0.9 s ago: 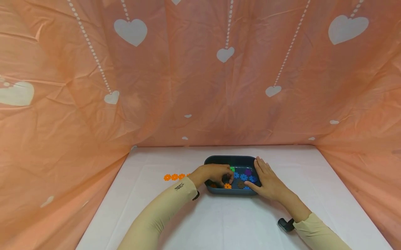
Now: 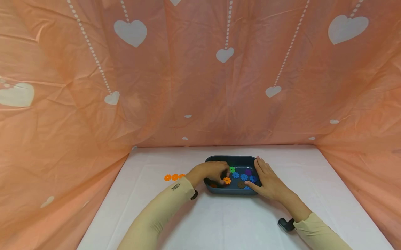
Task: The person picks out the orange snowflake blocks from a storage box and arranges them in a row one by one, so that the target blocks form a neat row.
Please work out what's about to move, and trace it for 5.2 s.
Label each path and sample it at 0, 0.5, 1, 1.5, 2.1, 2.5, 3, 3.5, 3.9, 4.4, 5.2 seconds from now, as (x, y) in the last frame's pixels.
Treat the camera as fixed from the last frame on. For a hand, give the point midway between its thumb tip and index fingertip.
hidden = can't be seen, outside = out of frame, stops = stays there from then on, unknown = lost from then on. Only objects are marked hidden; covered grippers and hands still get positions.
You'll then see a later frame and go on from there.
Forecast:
orange snowflake block: (227, 181) (219, 170) (203, 166) (186, 169) (167, 174) (160, 177) (160, 177) (161, 178) hidden hidden (160, 178)
left hand: (224, 182) (216, 171) (199, 167) (181, 171) (163, 177) (157, 180) (156, 180) (157, 180) (165, 174) (185, 171) (209, 174)

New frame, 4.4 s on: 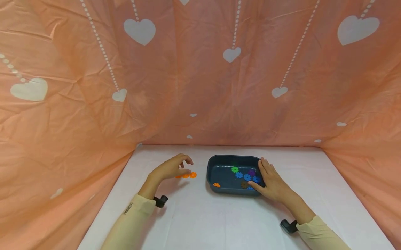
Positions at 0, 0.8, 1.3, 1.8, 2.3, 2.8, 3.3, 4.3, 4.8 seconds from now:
orange snowflake block: (216, 185) (216, 185) (216, 185) (218, 186) (218, 185) (219, 185) (219, 183) (221, 180) (222, 174)
left hand: (189, 169) (213, 173) (217, 179) (219, 185) (217, 184) (216, 184) (216, 184) (218, 182) (221, 175)

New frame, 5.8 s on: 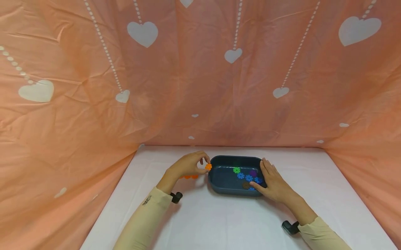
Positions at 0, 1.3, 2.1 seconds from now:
orange snowflake block: (209, 167) (166, 170) (160, 175)
left hand: (206, 169) (164, 173) (158, 178)

